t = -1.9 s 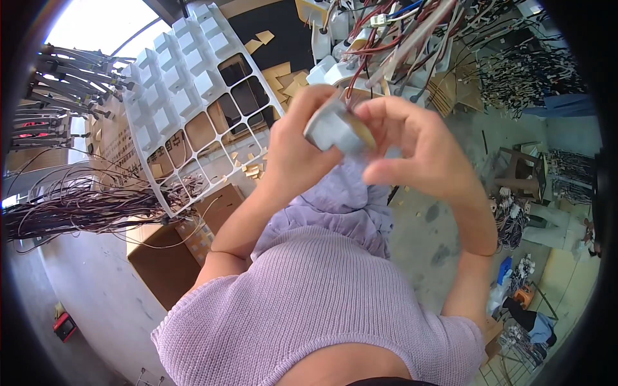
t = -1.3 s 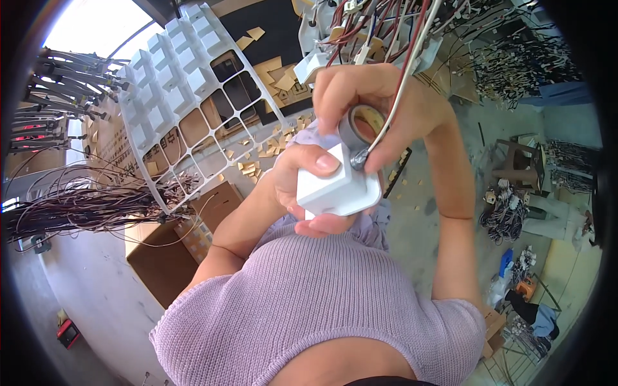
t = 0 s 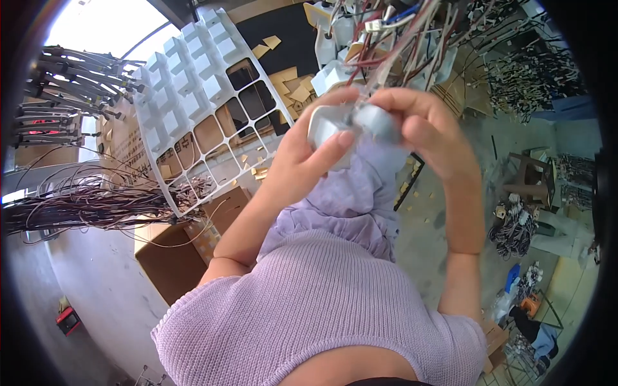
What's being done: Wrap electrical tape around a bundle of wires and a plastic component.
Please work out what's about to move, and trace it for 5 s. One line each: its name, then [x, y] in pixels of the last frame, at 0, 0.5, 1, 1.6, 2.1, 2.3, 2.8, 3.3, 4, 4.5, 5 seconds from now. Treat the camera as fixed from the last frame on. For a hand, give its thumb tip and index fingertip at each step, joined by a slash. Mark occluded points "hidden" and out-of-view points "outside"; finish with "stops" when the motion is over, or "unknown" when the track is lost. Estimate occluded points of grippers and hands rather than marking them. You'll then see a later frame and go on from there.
gray electrical tape roll: [379, 124] [377, 109] [362, 105] [351, 178] [459, 217] [497, 234] [489, 131] [428, 89] [463, 139] [487, 190] [424, 166]
white plastic housing with wires: [329, 133] [320, 140] [340, 158] [344, 214] [339, 147] [477, 180] hidden hidden hidden hidden hidden
white plastic housing with wires: hidden hidden hidden hidden hidden hidden hidden hidden [353, 101] [286, 159] [347, 153]
left hand: [350, 136]/[351, 108] [342, 141]/[341, 132] [351, 145]/[353, 138] [311, 184]/[318, 179] [322, 154]/[318, 136] [332, 89]/[328, 51] [399, 112]/[393, 74] [399, 49]/[394, 23] [344, 100]/[350, 64] [337, 157]/[312, 80] [359, 177]/[373, 118]
right hand: [393, 134]/[372, 125] [344, 140]/[350, 102] [332, 124]/[336, 90] [334, 190]/[338, 170] [529, 201]/[503, 193] [499, 254]/[477, 222] [504, 105]/[485, 74] [430, 70]/[401, 47] [398, 140]/[374, 86] [520, 203]/[469, 186] [391, 210]/[426, 120]

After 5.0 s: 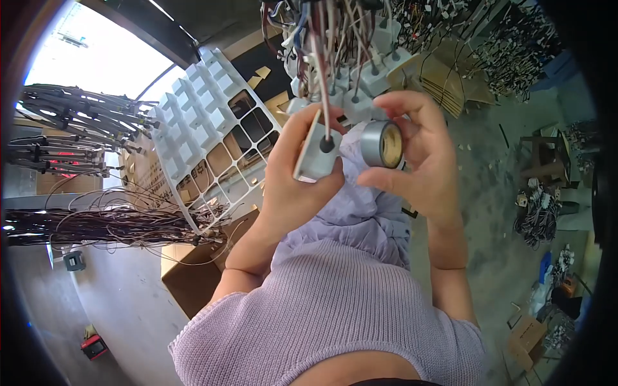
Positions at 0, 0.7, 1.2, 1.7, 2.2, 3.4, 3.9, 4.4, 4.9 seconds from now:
gray electrical tape roll: [381, 144] [369, 153] [292, 110] [312, 128] [357, 108] [331, 133] [360, 130] [366, 121] [363, 130]
white plastic housing with wires: [319, 150] [328, 134] [319, 151] [290, 167] [322, 143] [321, 133] [335, 175] [327, 133] [318, 139]
left hand: [336, 169]/[333, 116] [348, 147]/[341, 100] [322, 172]/[376, 148] [279, 182]/[355, 216] [328, 168]/[368, 157] [355, 149]/[337, 114] [329, 147]/[389, 187] [346, 136]/[343, 115] [343, 134]/[348, 125]
right hand: [358, 189]/[376, 104] [377, 187]/[352, 111] [343, 119]/[305, 68] [339, 139]/[309, 136] [369, 128]/[341, 125] [372, 149]/[348, 128] [367, 172]/[331, 112] [370, 134]/[356, 114] [361, 155]/[359, 121]

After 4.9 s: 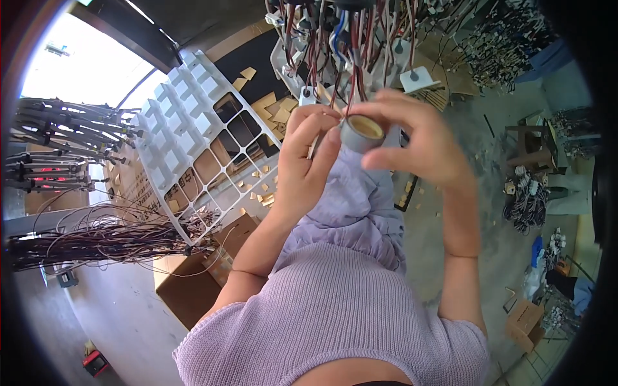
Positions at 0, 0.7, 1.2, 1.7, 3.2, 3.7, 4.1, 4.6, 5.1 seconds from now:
gray electrical tape roll: [363, 133] hidden hidden [380, 108] [425, 179] [388, 166] [379, 174] [339, 170] [344, 151]
white plastic housing with wires: [318, 145] [345, 170] [366, 172] [332, 84] hidden hidden hidden hidden hidden
white plastic housing with wires: hidden hidden hidden hidden [327, 162] [350, 173] [347, 160] [367, 217] [353, 207]
left hand: [340, 137]/[344, 128] [361, 181]/[356, 178] [341, 158]/[335, 137] [309, 105]/[276, 82] [352, 192]/[344, 117] [362, 189]/[366, 139] [359, 170]/[355, 128] [342, 232]/[398, 227] [327, 217]/[383, 217]
right hand: [362, 160]/[358, 124] [381, 184]/[386, 175] [463, 161]/[437, 167] [373, 86]/[350, 84] [411, 200]/[405, 153] [369, 201]/[376, 147] [369, 213]/[358, 146] [364, 182]/[318, 126] [364, 177]/[356, 174]

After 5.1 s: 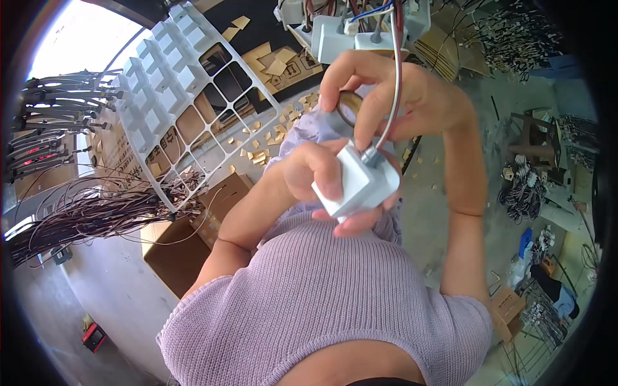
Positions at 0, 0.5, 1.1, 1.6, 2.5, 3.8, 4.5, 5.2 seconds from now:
gray electrical tape roll: [351, 112] [395, 124] [369, 132] [333, 100] [374, 108] hidden [369, 65] [402, 126]
white plastic housing with wires: [357, 181] [347, 123] [349, 183] [331, 126] [347, 157] [328, 120] hidden hidden
white plastic housing with wires: hidden hidden hidden hidden hidden hidden [285, 60] [360, 121]
left hand: [325, 191]/[391, 195] [360, 145]/[363, 116] [329, 187]/[386, 185] [355, 134]/[353, 120] [364, 143]/[373, 141] [358, 141]/[355, 109] [307, 65]/[280, 34] [364, 142]/[378, 86]
right hand: [373, 146]/[364, 141] [387, 138]/[379, 117] [381, 183]/[333, 127] [358, 129]/[352, 99] [345, 121]/[348, 110] [488, 167]/[469, 166] [364, 23]/[344, 14] [388, 153]/[392, 101]

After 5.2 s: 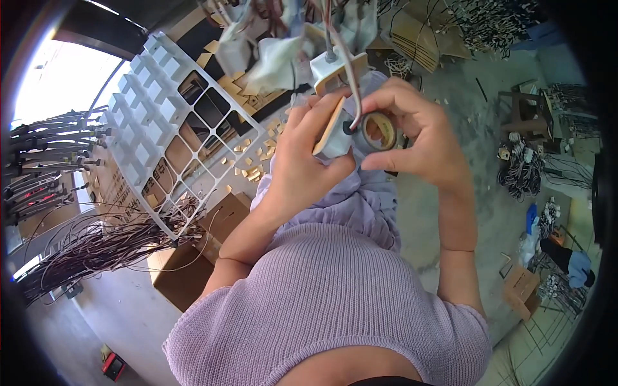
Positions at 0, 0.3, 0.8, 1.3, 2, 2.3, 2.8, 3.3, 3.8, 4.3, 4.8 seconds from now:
gray electrical tape roll: [376, 132] [376, 137] [315, 105] [348, 138] [374, 116] [371, 131] [359, 142] [311, 111] [374, 126] [356, 135] [348, 132]
white plastic housing with wires: [335, 132] [338, 131] [350, 151] [347, 198] [336, 146] [329, 123] [347, 201] [321, 137] [331, 160] [339, 183] [339, 170]
left hand: [343, 152]/[347, 94] [346, 147]/[348, 95] [358, 162]/[378, 132] [318, 197]/[378, 223] [348, 164]/[361, 143] [341, 137]/[335, 105] [320, 193]/[382, 205] [345, 148]/[337, 125] [350, 169]/[354, 152] [350, 169]/[361, 154] [356, 166]/[355, 148]
right hand: [365, 162]/[362, 108] [374, 170]/[357, 112] [377, 136]/[355, 83] [383, 170]/[342, 142] [365, 128]/[351, 119] [359, 146]/[353, 117] [391, 209]/[326, 154] [383, 146]/[350, 118] [356, 154]/[347, 126] [335, 162]/[336, 136] [329, 138]/[338, 103]

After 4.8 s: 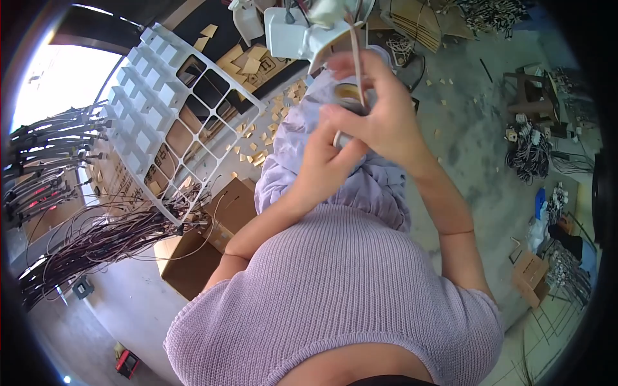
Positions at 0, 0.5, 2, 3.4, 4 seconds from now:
gray electrical tape roll: [350, 97] [361, 119] hidden [436, 67] [382, 90]
white plastic housing with wires: hidden hidden hidden [207, 103] [329, 114]
left hand: [360, 136]/[358, 119] [337, 111]/[348, 113] [322, 132]/[324, 128] [237, 108]/[207, 63] [337, 140]/[336, 67]
right hand: [330, 105]/[337, 69] [380, 138]/[362, 96] [410, 127]/[400, 136] [440, 38]/[432, 38] [353, 144]/[361, 63]

